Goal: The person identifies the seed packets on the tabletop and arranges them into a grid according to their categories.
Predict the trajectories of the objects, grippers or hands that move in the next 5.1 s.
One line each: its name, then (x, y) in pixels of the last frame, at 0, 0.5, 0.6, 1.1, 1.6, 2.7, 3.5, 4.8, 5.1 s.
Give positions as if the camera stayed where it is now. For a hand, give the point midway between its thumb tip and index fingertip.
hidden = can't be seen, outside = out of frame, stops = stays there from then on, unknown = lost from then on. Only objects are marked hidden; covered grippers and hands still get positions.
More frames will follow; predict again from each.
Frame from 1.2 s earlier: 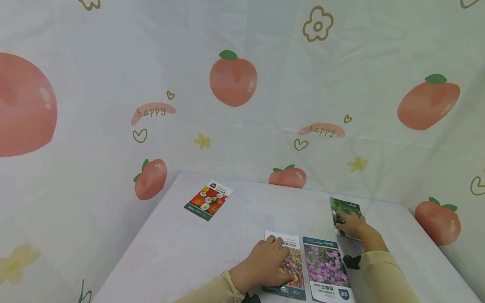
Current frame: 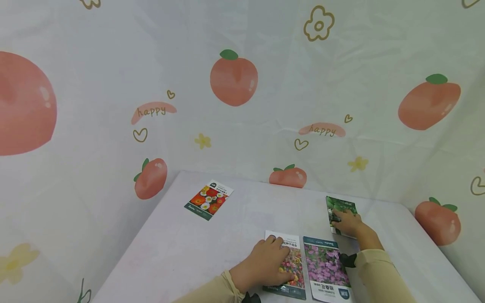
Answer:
green cucumber seed packet: (344, 218) (343, 217) (343, 218) (342, 217) (340, 217) hidden (336, 217) (332, 216) (331, 215)

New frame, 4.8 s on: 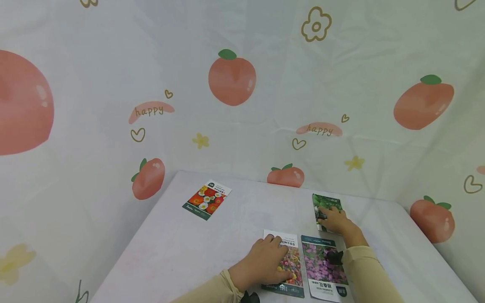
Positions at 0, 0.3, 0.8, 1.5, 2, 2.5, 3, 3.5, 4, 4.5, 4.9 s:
green cucumber seed packet: (330, 215) (328, 214) (326, 214) (323, 214) (321, 214) (320, 214) (319, 213) (318, 214) stops

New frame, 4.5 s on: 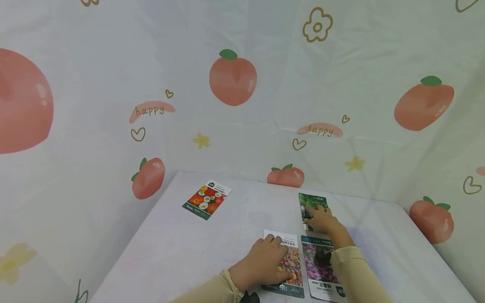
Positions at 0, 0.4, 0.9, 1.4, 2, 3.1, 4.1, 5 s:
left hand: (289, 269) (289, 269) (288, 268) (288, 264) (266, 229) (220, 200) (207, 205) (211, 208)

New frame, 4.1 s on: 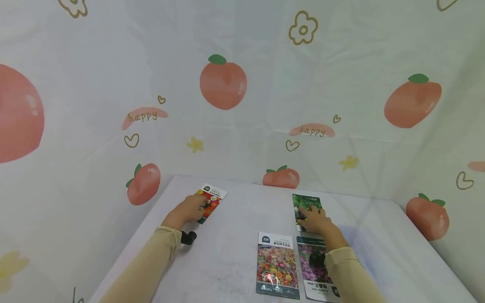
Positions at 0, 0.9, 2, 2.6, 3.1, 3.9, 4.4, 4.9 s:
red and orange flower seed packet: (204, 203) (208, 203) (212, 204) (214, 204) (217, 204) (222, 203) (225, 203) (228, 203)
left hand: (202, 209) (206, 212) (213, 211) (217, 210) (221, 210) (226, 210) (230, 211) (233, 211)

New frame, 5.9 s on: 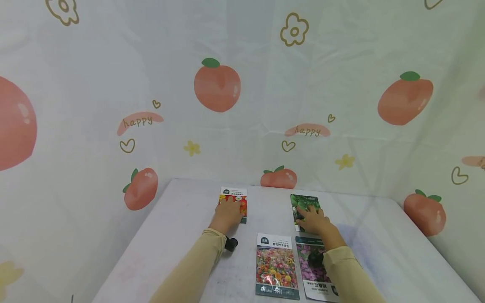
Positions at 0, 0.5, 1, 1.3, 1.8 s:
red and orange flower seed packet: (233, 205) (236, 206) (239, 206) (240, 206) (243, 206)
left hand: (239, 212) (242, 215) (244, 216) (245, 216) (250, 217)

